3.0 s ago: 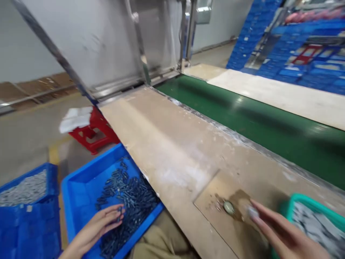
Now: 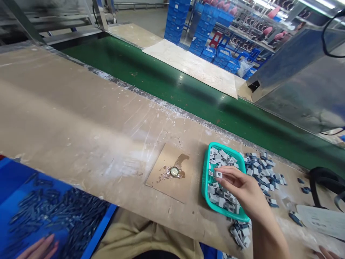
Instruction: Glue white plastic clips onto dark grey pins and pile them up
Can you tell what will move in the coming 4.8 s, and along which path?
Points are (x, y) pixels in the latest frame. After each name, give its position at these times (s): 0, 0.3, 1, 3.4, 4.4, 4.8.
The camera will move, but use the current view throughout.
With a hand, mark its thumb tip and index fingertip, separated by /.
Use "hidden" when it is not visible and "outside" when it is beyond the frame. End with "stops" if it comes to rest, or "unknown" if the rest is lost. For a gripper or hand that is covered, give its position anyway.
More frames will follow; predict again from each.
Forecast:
white plastic clip: (218, 175) (185, 178) (177, 174) hidden hidden hidden
dark grey pin: hidden (79, 227) (121, 212) hidden hidden hidden
white plastic clip: hidden hidden hidden (187, 173) (177, 204) (175, 218)
dark grey pin: hidden hidden hidden hidden (159, 202) (164, 229)
right hand: (217, 177)/(215, 172) (184, 182)/(184, 178) (179, 178)/(176, 170) (190, 177)/(189, 166) (180, 212)/(176, 202) (175, 225)/(176, 210)

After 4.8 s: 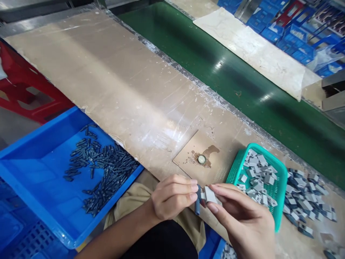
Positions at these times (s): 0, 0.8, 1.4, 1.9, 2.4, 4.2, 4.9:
dark grey pin: hidden hidden hidden (101, 170) (127, 179) hidden hidden
right hand: (207, 202)/(213, 189) (299, 181)/(308, 182) (257, 174)/(247, 162) (215, 168)/(215, 159) (211, 166)/(210, 159) unknown

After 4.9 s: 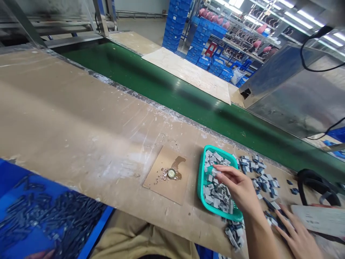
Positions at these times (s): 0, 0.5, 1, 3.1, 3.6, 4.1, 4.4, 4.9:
white plastic clip: (215, 172) (180, 177) (173, 177) hidden hidden hidden hidden hidden
dark grey pin: hidden (55, 241) (96, 235) hidden hidden hidden hidden hidden
white plastic clip: hidden hidden hidden (213, 163) (219, 167) (175, 176) (173, 176) (171, 202)
dark grey pin: hidden hidden hidden hidden hidden hidden (107, 224) (152, 200)
right hand: (218, 176)/(216, 171) (178, 181)/(180, 175) (173, 178)/(170, 174) (214, 163)/(211, 161) (218, 170)/(216, 162) (177, 179)/(173, 172) (175, 178)/(170, 172) (177, 208)/(172, 195)

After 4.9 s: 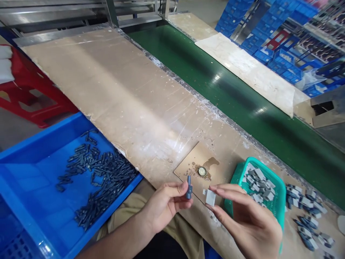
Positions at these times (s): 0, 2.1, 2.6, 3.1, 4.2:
white plastic clip: hidden (231, 183) (207, 172) (223, 193) (222, 204)
dark grey pin: hidden hidden (120, 192) (186, 193) (209, 206)
right hand: (213, 206)/(217, 193) (231, 184)/(230, 182) (210, 176)/(206, 167) (221, 199)/(229, 189) (225, 216)/(232, 208)

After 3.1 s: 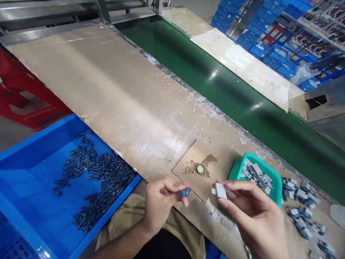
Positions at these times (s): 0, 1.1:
white plastic clip: (220, 191) (220, 202)
dark grey pin: (184, 193) (207, 204)
left hand: (187, 190)/(177, 195) (218, 212)/(195, 197)
right hand: (219, 197)/(226, 187) (223, 214)/(230, 206)

